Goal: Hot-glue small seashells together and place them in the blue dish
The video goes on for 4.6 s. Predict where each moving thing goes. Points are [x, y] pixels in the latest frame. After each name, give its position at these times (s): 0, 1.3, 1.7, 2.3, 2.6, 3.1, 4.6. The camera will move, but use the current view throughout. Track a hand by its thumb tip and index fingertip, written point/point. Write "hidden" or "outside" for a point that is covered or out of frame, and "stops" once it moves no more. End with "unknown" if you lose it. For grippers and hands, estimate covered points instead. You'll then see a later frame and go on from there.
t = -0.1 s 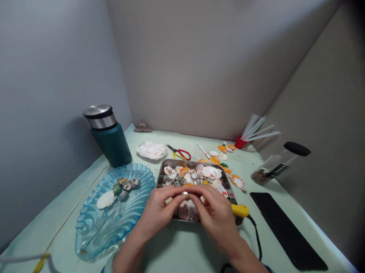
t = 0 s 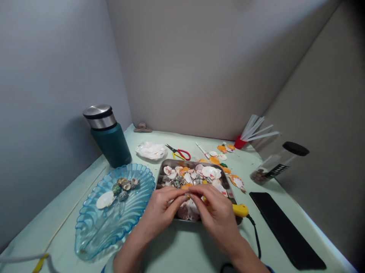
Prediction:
yellow hot glue gun: [236, 210] [225, 184] [206, 203] [198, 210] [199, 207] [197, 210] [199, 212]
tiny pale seashell: [188, 195] [177, 184] [175, 181] stops
left hand: [185, 197]/[192, 194] [175, 188]/[180, 187] [173, 186]/[178, 185] stops
right hand: [194, 195]/[188, 193] [228, 197]/[226, 185] [210, 207]/[204, 194] [204, 212]/[199, 197] [208, 210]/[200, 195] [206, 212]/[199, 197] [205, 214]/[200, 198]

